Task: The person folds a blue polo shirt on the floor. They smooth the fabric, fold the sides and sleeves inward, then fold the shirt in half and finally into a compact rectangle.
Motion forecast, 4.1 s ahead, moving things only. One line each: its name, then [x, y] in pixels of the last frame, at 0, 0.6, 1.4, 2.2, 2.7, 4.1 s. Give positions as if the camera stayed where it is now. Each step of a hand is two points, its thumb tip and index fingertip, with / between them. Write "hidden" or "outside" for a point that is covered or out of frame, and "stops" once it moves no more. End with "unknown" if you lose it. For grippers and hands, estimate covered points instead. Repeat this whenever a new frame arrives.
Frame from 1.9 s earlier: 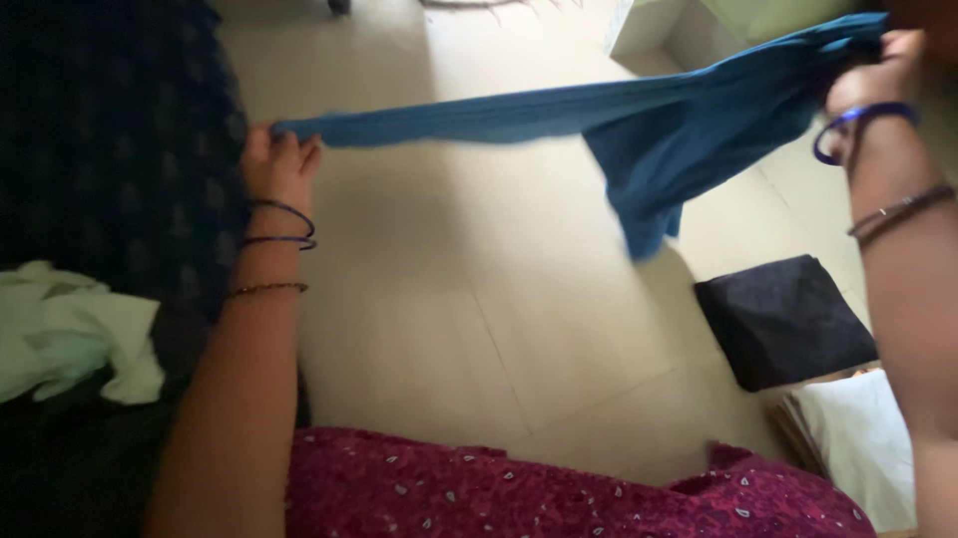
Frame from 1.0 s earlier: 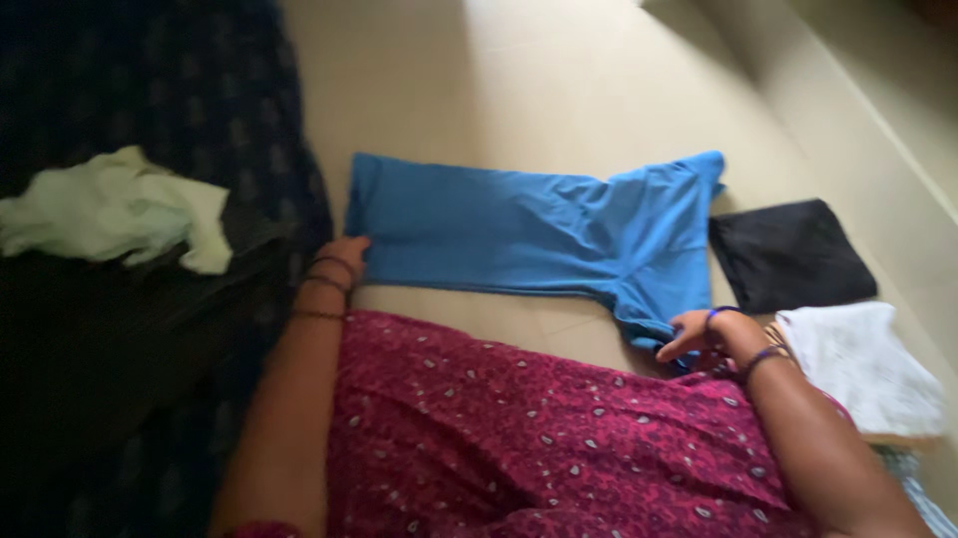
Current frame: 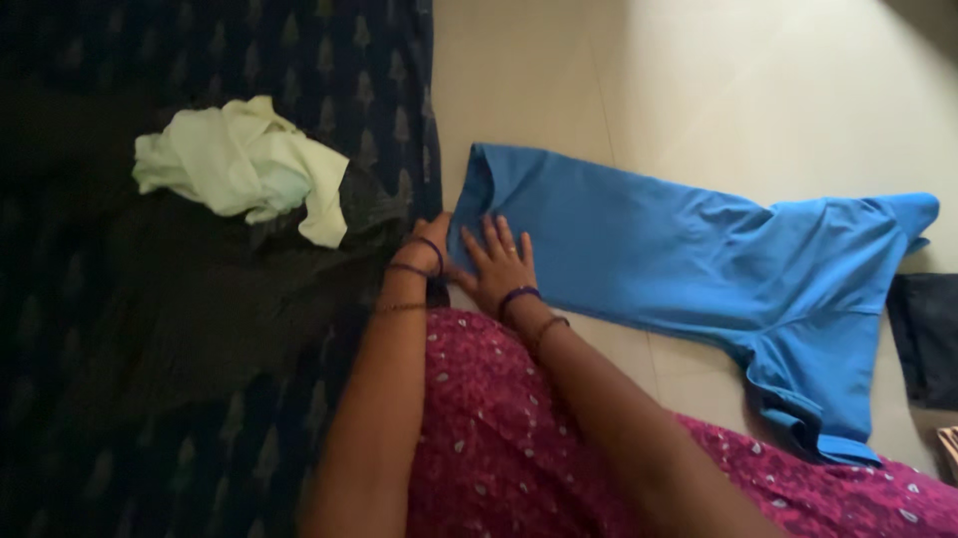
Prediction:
blue polo shirt: [696, 269] [694, 272] [668, 272] [673, 266] [702, 264] [665, 255]
left hand: [459, 273]/[446, 217] [555, 256]/[554, 217] [499, 210]/[496, 158] [511, 196]/[487, 148] [502, 183]/[489, 142] [500, 184]/[483, 140]
right hand: [455, 277]/[464, 230] [456, 288]/[463, 238] [839, 223]/[841, 208] [844, 239]/[890, 215] [486, 201]/[503, 166] [718, 244]/[747, 203]

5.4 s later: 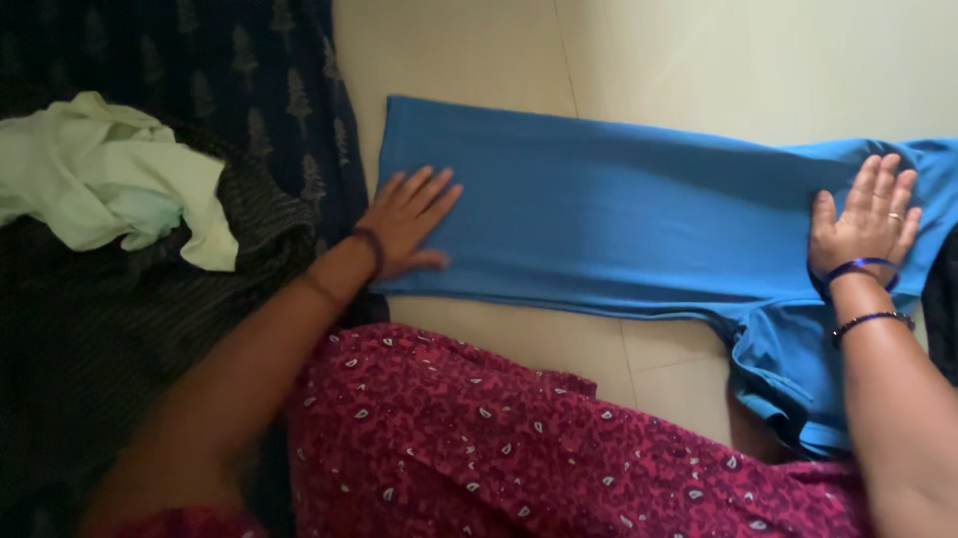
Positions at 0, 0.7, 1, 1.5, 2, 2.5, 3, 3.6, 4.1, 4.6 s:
blue polo shirt: [674, 224] [667, 226] [658, 231] [656, 220] [648, 230] [648, 231] [660, 238] [637, 234] [646, 234] [631, 229]
left hand: [442, 260]/[449, 183] [405, 303]/[420, 189] [402, 310]/[421, 192] [404, 313]/[421, 190] [412, 312]/[422, 187] [420, 316]/[428, 191] [419, 317]/[428, 195] [415, 312]/[425, 193] stops
right hand: [819, 195]/[878, 157] [396, 224]/[428, 175] [484, 212]/[535, 174] [586, 215]/[654, 195] [714, 228]/[790, 233] [783, 230]/[865, 237] [425, 231]/[446, 176] [684, 215]/[733, 179] [547, 238]/[581, 194] [648, 213]/[709, 188]

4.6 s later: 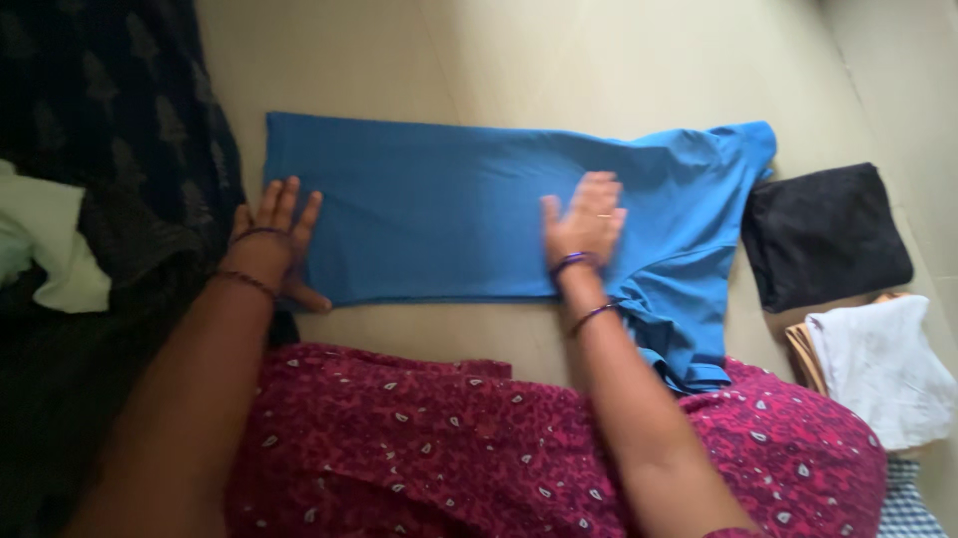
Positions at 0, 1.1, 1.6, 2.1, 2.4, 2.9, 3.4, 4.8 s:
blue polo shirt: [531, 217] [542, 217] [541, 215] [546, 203] [534, 208] [536, 211] [542, 218] [536, 218]
right hand: [547, 200]/[598, 172] [326, 262]/[356, 198] [383, 239]/[427, 189] [473, 225]/[528, 188] [526, 222]/[584, 196] [625, 215]/[681, 205] [405, 210]/[433, 160] [551, 196]/[596, 158]

